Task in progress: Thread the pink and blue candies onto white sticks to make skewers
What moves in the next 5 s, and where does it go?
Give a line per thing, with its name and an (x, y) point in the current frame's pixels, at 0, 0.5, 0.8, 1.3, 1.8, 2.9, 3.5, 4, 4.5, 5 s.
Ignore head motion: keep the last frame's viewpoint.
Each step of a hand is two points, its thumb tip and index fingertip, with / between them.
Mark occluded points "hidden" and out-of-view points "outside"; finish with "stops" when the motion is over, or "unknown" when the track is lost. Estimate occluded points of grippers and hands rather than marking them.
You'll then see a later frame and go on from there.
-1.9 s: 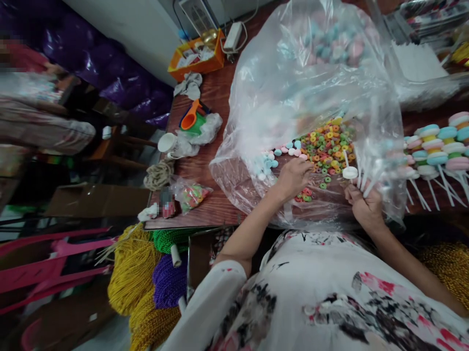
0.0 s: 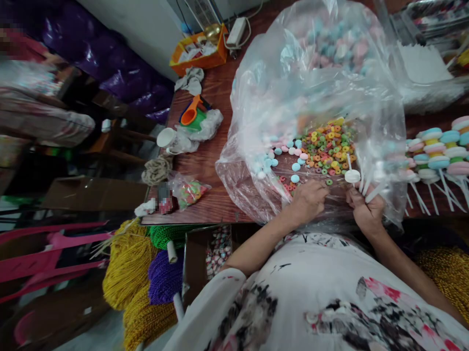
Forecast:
bunch of white sticks: (367, 189) (331, 197) (333, 198) (336, 197) (350, 197) (343, 184) (343, 184) (350, 191) (337, 191) (336, 195)
white skewer stick: (350, 167) (315, 185) (316, 186) (317, 190) (329, 189) (326, 177) (327, 177) (329, 181) (319, 185) (317, 187)
white round candy: (353, 176) (321, 190) (321, 192) (323, 192) (338, 196) (335, 184) (335, 184) (337, 189) (327, 191) (326, 194)
green candy ring: (316, 179) (303, 177) (303, 176) (308, 179) (331, 196) (333, 182) (334, 182) (336, 186) (325, 190) (323, 192)
blue round candy: hidden hidden hidden hidden hidden hidden hidden (272, 169) (304, 174) (295, 171)
left hand: (326, 195)/(331, 197) (302, 181)/(300, 176) (300, 179)/(298, 175) (303, 179)/(291, 154) (330, 201)/(334, 197) (265, 168)/(266, 166) (267, 176)/(270, 169) (276, 174)/(272, 159) (304, 180)/(304, 170) (298, 177)/(292, 165)
right hand: (351, 191)/(349, 193) (332, 205)/(324, 201) (333, 205)/(325, 202) (331, 207)/(326, 208) (333, 204)/(335, 209) (341, 195)/(342, 199) (340, 196)/(340, 198) (339, 199)/(342, 204) (331, 199)/(332, 205) (332, 204)/(330, 208)

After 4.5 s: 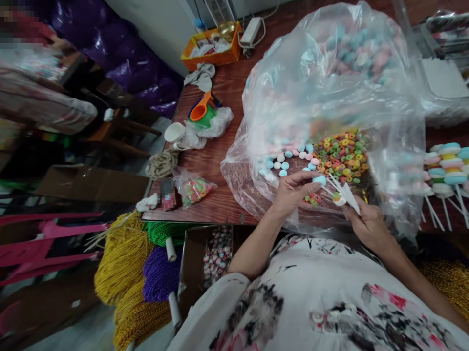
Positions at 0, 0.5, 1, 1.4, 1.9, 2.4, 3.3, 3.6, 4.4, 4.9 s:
bunch of white sticks: (350, 199) (349, 203) (346, 205) (345, 202) (344, 205) (377, 193) (365, 191) (364, 190) (360, 209) (354, 206)
white skewer stick: (332, 192) (329, 194) (326, 195) (323, 191) (325, 193) (360, 172) (347, 177) (344, 178) (339, 194) (336, 192)
white round candy: (340, 199) (338, 201) (334, 202) (331, 198) (329, 201) (364, 185) (353, 188) (351, 189) (349, 203) (344, 201)
green candy ring: (337, 197) (335, 199) (331, 199) (327, 194) (326, 198) (362, 181) (351, 185) (349, 186) hidden hidden
blue round candy: (320, 180) (311, 176) (314, 177) (310, 176) (315, 180) (362, 174) (349, 179) (347, 180) (340, 195) (337, 193)
orange candy ring: hidden hidden hidden hidden hidden hidden hidden hidden (317, 178) (324, 185)
left hand: (320, 187)/(319, 176) (315, 183)/(307, 170) (313, 186)/(319, 182) (312, 181)/(309, 173) (318, 187)/(318, 175) (325, 178)/(328, 164) (323, 173)/(322, 179) (320, 179)/(321, 181) (320, 185)/(316, 177) (327, 192)/(326, 184)
right hand: (344, 207)/(344, 213) (345, 212)/(342, 216) (343, 214)/(341, 219) (337, 212)/(332, 214) (333, 211)/(334, 220) (360, 196)/(359, 205) (356, 197)/(356, 205) (354, 197)/(356, 206) (355, 214)/(349, 210) (352, 212)/(345, 209)

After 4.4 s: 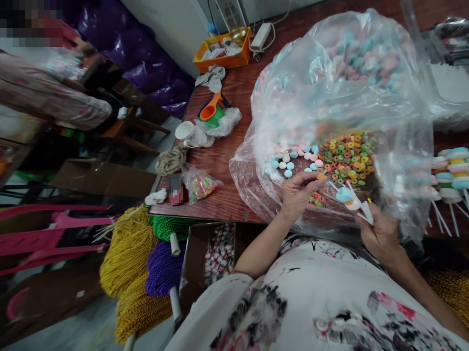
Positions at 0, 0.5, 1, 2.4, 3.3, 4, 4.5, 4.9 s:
bunch of white sticks: (364, 210) (358, 207) (355, 207) hidden (370, 200) (368, 201) (360, 207) (357, 215)
white skewer stick: (343, 194) (340, 192) (337, 193) hidden (349, 189) (348, 189) (335, 196) (335, 200)
blue round candy: (344, 195) (340, 193) (339, 194) hidden (351, 192) (350, 191) (338, 197) (337, 201)
orange candy ring: (322, 177) (329, 184) (331, 188) hidden (347, 187) (345, 187) (331, 193) (330, 197)
left hand: (325, 184)/(320, 176) (331, 192)/(331, 184) (337, 192)/(333, 184) (288, 177)/(290, 176) (293, 159)/(298, 153) (298, 164)/(303, 154) (315, 184)/(312, 171) (321, 194)/(316, 180)
right hand: (359, 215)/(353, 211) (356, 213)/(349, 209) (350, 211)/(345, 213) unknown

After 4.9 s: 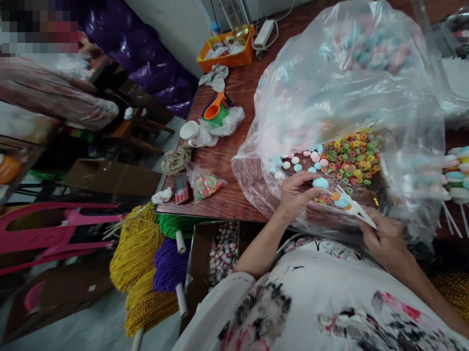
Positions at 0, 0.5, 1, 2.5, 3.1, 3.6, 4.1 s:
bunch of white sticks: (363, 214) (368, 217) (365, 216) (356, 202) hidden hidden (371, 195)
white skewer stick: (341, 200) (344, 203) (342, 201) (336, 186) hidden hidden hidden
white round candy: (352, 208) (356, 211) (353, 210) (347, 194) hidden hidden hidden
blue round candy: (342, 201) (346, 204) (343, 202) (337, 186) hidden hidden hidden
orange candy ring: (335, 196) (339, 200) (336, 197) (330, 182) hidden hidden hidden
blue round candy: (320, 183) (320, 185) (322, 185) (326, 176) hidden hidden hidden
left hand: (327, 193)/(321, 179) (327, 195)/(320, 181) (327, 193)/(323, 183) (322, 178)/(325, 167) (318, 180)/(317, 165) (323, 190)/(329, 190) (285, 169)/(288, 166)
right hand: (362, 219)/(351, 211) (363, 224)/(355, 215) (360, 223)/(352, 212) (356, 208)/(346, 207) unknown

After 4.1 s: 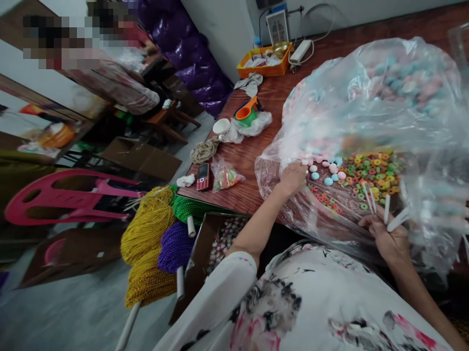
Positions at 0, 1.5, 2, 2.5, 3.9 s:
bunch of white sticks: (386, 213) (368, 223) (364, 226) (363, 226) (401, 217)
white round candy: hidden (327, 187) (333, 192) (336, 193) (384, 205)
left hand: (302, 174)/(305, 172) (334, 198)/(327, 185) (339, 202)/(335, 192) (334, 201)/(341, 199) (349, 189)/(352, 183)
right hand: (371, 215)/(364, 211) (372, 235)/(360, 217) (373, 239)/(359, 218) (363, 235)/(351, 227) (383, 218)/(376, 218)

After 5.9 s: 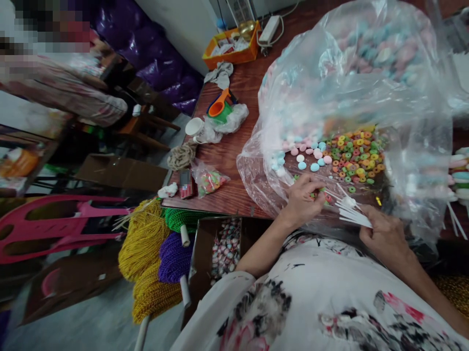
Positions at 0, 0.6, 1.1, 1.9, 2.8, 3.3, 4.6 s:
bunch of white sticks: hidden (367, 213) (375, 213) (373, 199) (370, 200) (370, 201) (356, 206)
white round candy: hidden (348, 200) (355, 197) (357, 193) (356, 193) (354, 193) (337, 200)
green candy ring: (323, 190) (330, 184) (349, 193) (353, 190) (351, 190) (350, 190) (331, 196)
blue round candy: hidden hidden hidden hidden hidden (305, 159) (320, 175)
left hand: (321, 191)/(328, 187) (330, 190)/(324, 182) (347, 196)/(349, 185) (303, 170)/(306, 169) (300, 153)/(305, 153) (308, 161)/(309, 156) (317, 180)/(320, 178)

